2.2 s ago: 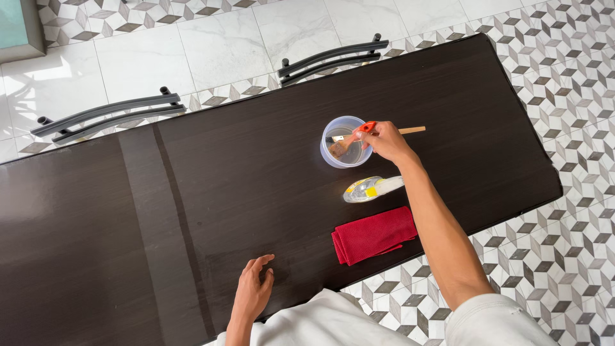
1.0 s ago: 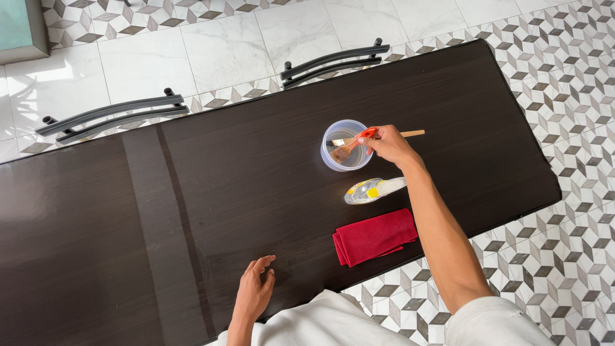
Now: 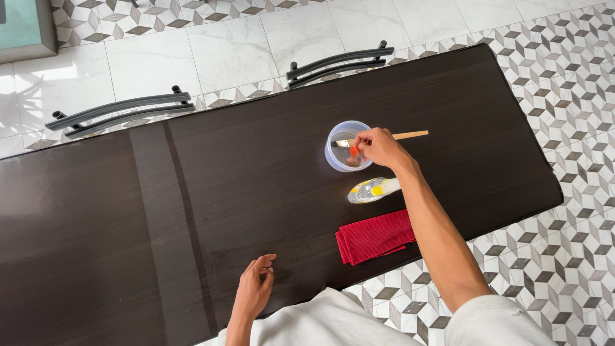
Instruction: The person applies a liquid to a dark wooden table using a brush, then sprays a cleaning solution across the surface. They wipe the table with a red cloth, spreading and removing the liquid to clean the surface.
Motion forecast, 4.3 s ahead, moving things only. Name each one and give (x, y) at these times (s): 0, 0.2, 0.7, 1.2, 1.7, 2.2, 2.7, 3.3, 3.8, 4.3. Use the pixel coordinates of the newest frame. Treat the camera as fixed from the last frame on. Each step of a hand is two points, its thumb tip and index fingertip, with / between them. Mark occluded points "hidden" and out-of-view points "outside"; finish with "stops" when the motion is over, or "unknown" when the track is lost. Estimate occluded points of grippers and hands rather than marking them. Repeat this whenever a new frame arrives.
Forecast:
red-handled paintbrush: (354, 155) (351, 165) (350, 153) (355, 142) (354, 144) (369, 123) (208, 127) (178, 123) (169, 134) (157, 148)
left hand: (269, 270)/(274, 257) (270, 271)/(274, 258) (270, 271)/(275, 257) (273, 269)/(277, 256) (269, 273)/(274, 259) (252, 283)/(257, 267) (191, 292)/(196, 277) (160, 302)/(170, 285) stops
right hand: (361, 147)/(356, 150) (367, 157)/(350, 148) (350, 156)/(351, 150) (360, 137)/(355, 137) (359, 138)/(358, 139) (378, 118)/(375, 115) (217, 120)/(215, 121) (182, 117)/(183, 118) (169, 134)/(170, 129) (160, 152)/(160, 145)

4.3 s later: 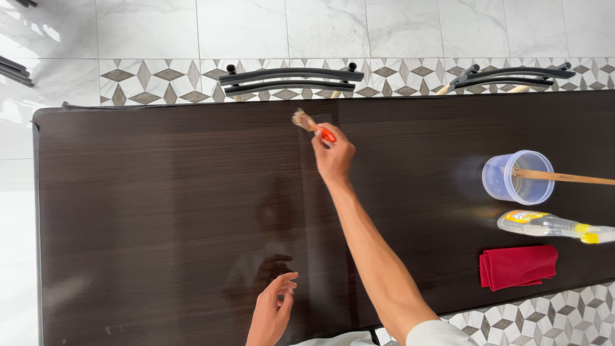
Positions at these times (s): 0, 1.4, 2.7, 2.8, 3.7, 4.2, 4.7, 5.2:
red-handled paintbrush: (314, 127) (329, 152) (296, 191) (315, 184) (328, 199) (307, 211) (340, 216) (286, 235)
left hand: (289, 290)/(296, 276) (292, 296)/(300, 281) (315, 332)/(315, 310) (316, 335)/(316, 311) (314, 342)/(313, 319) outside/(314, 323) outside/(308, 323) outside/(302, 327)
right hand: (317, 131)/(318, 124) (329, 157)/(331, 149) (298, 198)/(301, 188) (317, 192)/(319, 184) (329, 207)/(332, 197) (307, 220)/(311, 209) (341, 224)/(346, 215) (287, 245)/(290, 234)

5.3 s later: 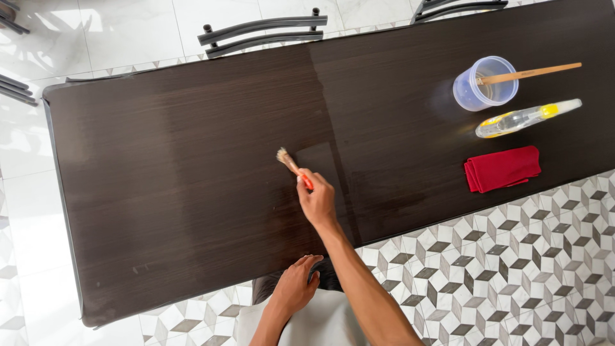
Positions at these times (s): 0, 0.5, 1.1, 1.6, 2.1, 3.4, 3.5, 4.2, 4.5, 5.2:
red-handled paintbrush: (295, 169) (336, 168) (335, 177) (321, 196) (350, 194) (337, 228) (325, 233) (366, 232) (336, 251) (378, 249)
left hand: (317, 274)/(320, 257) (324, 280)/(328, 266) (327, 286)/(331, 270) (328, 289)/(331, 273) (327, 292)/(331, 277) (334, 323)/(336, 305) (335, 324)/(337, 306) (339, 330)/(340, 312) (340, 332)/(342, 313) (344, 330)/(344, 313)
right hand: (300, 178)/(300, 169) (337, 179)/(338, 168) (339, 186)/(339, 179) (323, 208)/(324, 199) (355, 205)/(356, 195) (339, 240)/(339, 230) (328, 246)/(328, 235) (371, 244)/(371, 232) (340, 266)/(338, 252) (383, 262)/(382, 251)

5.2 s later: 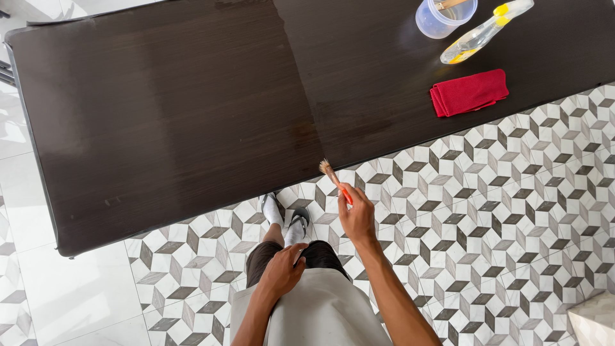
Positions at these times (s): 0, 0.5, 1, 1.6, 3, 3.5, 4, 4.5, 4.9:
red-handled paintbrush: (336, 183) (323, 195) (325, 154) (296, 51) (333, 176) (338, 223) (298, 179) (260, 66) (260, 31)
left hand: (303, 259)/(305, 246) (300, 255)/(304, 241) (297, 234)/(301, 225) (285, 204)/(291, 197) (294, 222)/(300, 217) (298, 252)/(304, 245) (267, 238)/(272, 231) (243, 207)/(251, 201) (230, 198)/(238, 194)
right hand: (340, 194)/(340, 185) (329, 203)/(328, 196) (333, 161)/(331, 152) (303, 57)/(298, 47) (344, 188)/(335, 178) (349, 229)/(342, 223) (305, 179)/(302, 176) (266, 64)/(263, 62) (260, 30)/(261, 30)

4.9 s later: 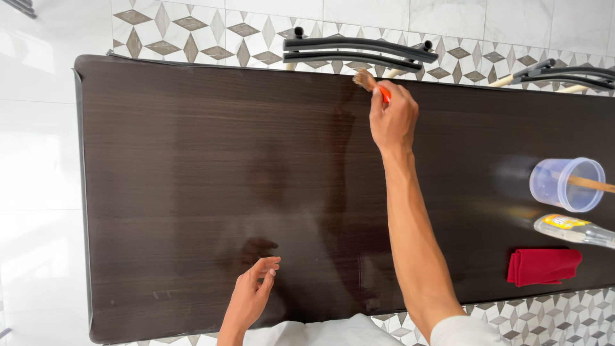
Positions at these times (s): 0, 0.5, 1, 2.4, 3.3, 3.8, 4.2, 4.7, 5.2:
red-handled paintbrush: (373, 87) (252, 72) (186, 67) (353, 216) (262, 284) (131, 296) (225, 277) (132, 301) (189, 298)
left hand: (272, 268)/(279, 259) (248, 269)/(254, 260) (236, 277)/(244, 267) (261, 334)/(267, 322) (217, 341)/(219, 322) (151, 340)/(154, 321) (110, 311)/(99, 288) (107, 313)/(101, 285) (103, 312)/(100, 285)
right hand: (375, 88)/(374, 86) (251, 71)/(251, 72) (189, 63)/(191, 66) (361, 227)/(360, 215) (268, 287)/(267, 277) (133, 294)/(137, 286) (229, 278)/(236, 270) (128, 303)/(136, 297) (192, 299)/(199, 290)

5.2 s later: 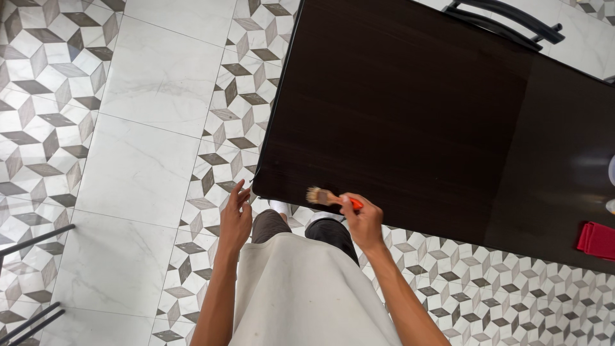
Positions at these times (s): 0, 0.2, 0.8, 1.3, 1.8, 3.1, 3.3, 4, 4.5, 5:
red-handled paintbrush: (335, 199) (382, 214) (260, 192) (366, 209) (284, 200) (290, 161) (353, 175) (426, 226) (471, 205) (503, 279)
left hand: (244, 203)/(243, 180) (244, 201)/(245, 179) (236, 213)/(234, 189) (239, 207)/(239, 183) (241, 206)/(242, 182) (239, 201)/(241, 177) (242, 197)/(242, 174) (314, 204)/(324, 186) (366, 228)/(374, 212) (439, 244)/(447, 236)
right hand: (344, 197)/(341, 196) (388, 215)/(388, 212) (256, 190)/(261, 191) (375, 207)/(372, 207) (286, 200)/(288, 202) (292, 162)/(292, 160) (364, 175)/(360, 175) (434, 231)/(427, 225) (466, 215)/(468, 201) (509, 290)/(504, 278)

